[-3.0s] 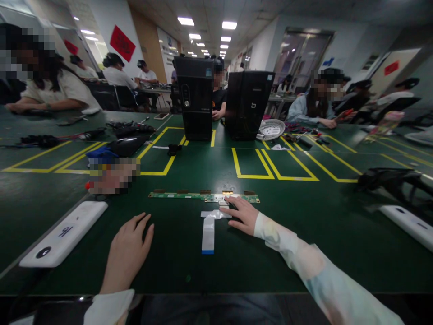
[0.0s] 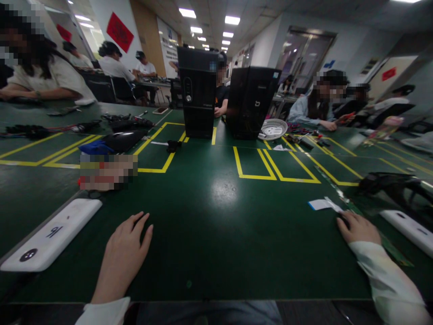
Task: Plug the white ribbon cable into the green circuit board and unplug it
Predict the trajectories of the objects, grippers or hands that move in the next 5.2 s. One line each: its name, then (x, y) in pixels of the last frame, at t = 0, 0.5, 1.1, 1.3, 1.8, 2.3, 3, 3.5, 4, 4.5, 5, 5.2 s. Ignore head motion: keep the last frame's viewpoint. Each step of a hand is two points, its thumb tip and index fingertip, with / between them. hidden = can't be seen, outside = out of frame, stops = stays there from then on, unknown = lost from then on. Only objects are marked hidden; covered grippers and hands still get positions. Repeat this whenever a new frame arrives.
white ribbon cable: (324, 204) (290, 198) (186, 227) (182, 237) stops
long green circuit board: (345, 200) (346, 199) (346, 199) (346, 199) (346, 199) (345, 197) (341, 209) (301, 209) (228, 194) (205, 195) stops
left hand: (152, 227)/(147, 215) (151, 228)/(147, 215) (151, 228)/(147, 215) (151, 227)/(147, 215) (151, 227)/(146, 215) (151, 227)/(146, 215) (151, 228)/(146, 215) (152, 228)/(147, 215) (152, 228)/(146, 215) (152, 227)/(147, 215) (180, 234)/(186, 217) (197, 236)/(206, 220)
right hand: (338, 216)/(339, 213) (298, 212)/(294, 204) (207, 239)/(197, 231) (205, 251)/(192, 240) (232, 216)/(224, 204) (330, 196)/(345, 198) (329, 211)/(339, 210) (313, 227)/(309, 211) (238, 213)/(234, 198) (229, 211)/(223, 196) (238, 212)/(232, 200) (238, 213)/(231, 201)

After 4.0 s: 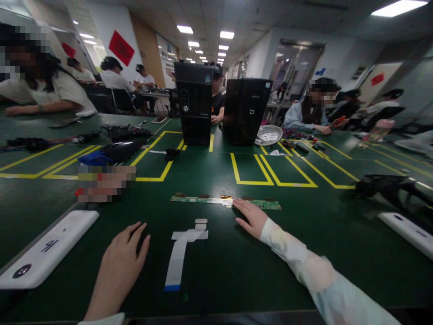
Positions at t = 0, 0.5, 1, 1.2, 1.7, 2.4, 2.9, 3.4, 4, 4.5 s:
white ribbon cable: (180, 248) (180, 248) (180, 248) (181, 249) (204, 237) (206, 238) (207, 237) (208, 235) stops
long green circuit board: (224, 201) (201, 204) stops
left hand: (149, 238)/(144, 225) (149, 238)/(144, 225) (177, 244)/(184, 226) (195, 246)/(204, 229) (222, 237)/(226, 223) (224, 238)/(228, 221) (225, 238)/(227, 220) (227, 236)/(227, 218) (226, 234)/(226, 217) (224, 230)/(226, 217)
right hand: (236, 220)/(232, 204) (227, 218)/(221, 203) (236, 219)/(230, 207) stops

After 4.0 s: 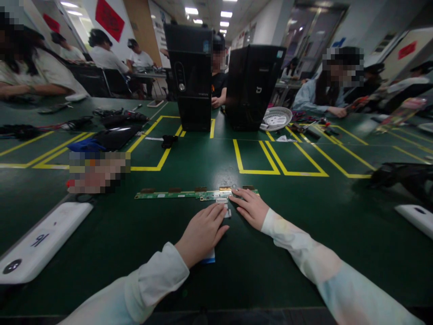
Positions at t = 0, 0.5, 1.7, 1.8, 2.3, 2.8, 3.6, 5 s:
white ribbon cable: (209, 226) (208, 224) (207, 222) (207, 223) (205, 225) (212, 228) (240, 226) hidden
long green circuit board: (198, 194) (198, 194) (199, 196) (199, 196) (198, 200) (204, 202) (241, 201) hidden
left hand: (227, 227)/(228, 209) (225, 223)/(228, 209) (226, 225)/(228, 209) (226, 224)/(228, 209) (218, 217)/(222, 207) (180, 220)/(185, 212) (308, 313)/(284, 255) outside/(215, 318)
right hand: (238, 207)/(229, 198) (239, 209)/(229, 199) (239, 207)/(229, 198) (239, 207)/(229, 197) (232, 215)/(222, 205) (240, 217)/(230, 207) (273, 227)/(261, 214) unknown

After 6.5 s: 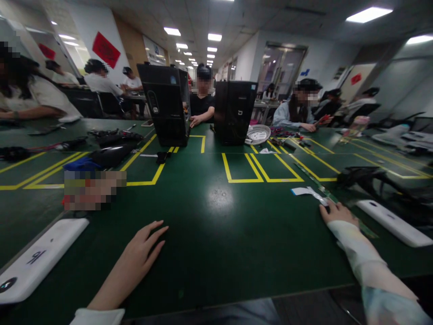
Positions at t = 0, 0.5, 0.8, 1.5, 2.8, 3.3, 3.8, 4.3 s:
white ribbon cable: (306, 190) (306, 189) (306, 190) (229, 199) (168, 259) stops
long green circuit board: (324, 190) (321, 188) (322, 189) (320, 190) (320, 190) (322, 188) (322, 188) (315, 202)
left hand: (162, 243)/(167, 228) (161, 244)/(165, 228) (161, 244)/(165, 228) (162, 244)/(167, 232) (151, 245)/(161, 233) (157, 245)/(162, 234) stops
right hand: (321, 203)/(327, 201) (320, 200)/(327, 201) (321, 201)/(326, 204) (254, 215)/(247, 209) (257, 190)/(254, 186) (307, 190)/(316, 189) (310, 191)/(320, 191) (317, 211)/(317, 206)

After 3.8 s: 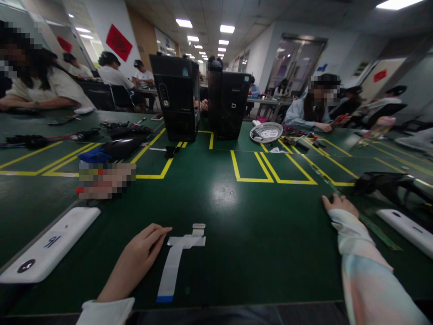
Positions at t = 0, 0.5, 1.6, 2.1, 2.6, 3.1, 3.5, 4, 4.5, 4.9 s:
white ribbon cable: (175, 254) (175, 254) (175, 254) (175, 254) (177, 255) (198, 245) (210, 227) (210, 228) (210, 230) (211, 231)
long green circuit board: (339, 193) (330, 207) (230, 199) (208, 198) (210, 198) (212, 198) (212, 194) stops
left hand: (165, 239)/(171, 230) (165, 240)/(171, 230) (162, 241)/(168, 229) (164, 240)/(168, 229) (178, 250)/(188, 238) (216, 254)/(225, 232) (231, 229)/(234, 219) (231, 234)/(233, 216) (235, 234)/(234, 217) (237, 234)/(234, 216)
right hand: (324, 195)/(335, 195) (331, 216)/(331, 211) (243, 215)/(236, 207) (214, 218)/(210, 207) (241, 208)/(233, 201) (240, 210)/(233, 203) stops

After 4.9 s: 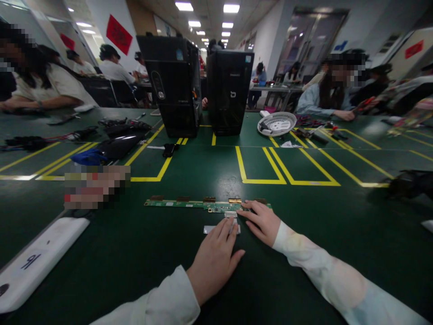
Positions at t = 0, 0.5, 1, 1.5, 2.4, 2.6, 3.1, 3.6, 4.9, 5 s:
white ribbon cable: (212, 243) (212, 243) (212, 242) (213, 242) (215, 237) (214, 239) (214, 238) (215, 237) (316, 234) (319, 227)
long green circuit board: (208, 205) (208, 205) (207, 204) (208, 205) (206, 204) (208, 204) (206, 204) (206, 206) (343, 226) (348, 222)
left hand: (243, 251)/(239, 227) (243, 251)/(238, 226) (241, 249)/(238, 225) (242, 246)/(239, 224) (232, 231)/(234, 216) (210, 234)/(212, 217) (156, 251)/(158, 229) (158, 247)/(159, 227) stops
right hand: (248, 221)/(237, 213) (248, 221)/(237, 213) (248, 222)/(238, 213) (250, 222)/(238, 213) (249, 217)/(238, 212) (249, 219)/(238, 212) (250, 219)/(239, 211) (227, 234)/(218, 219) (345, 257)/(343, 238) (344, 248)/(346, 233)

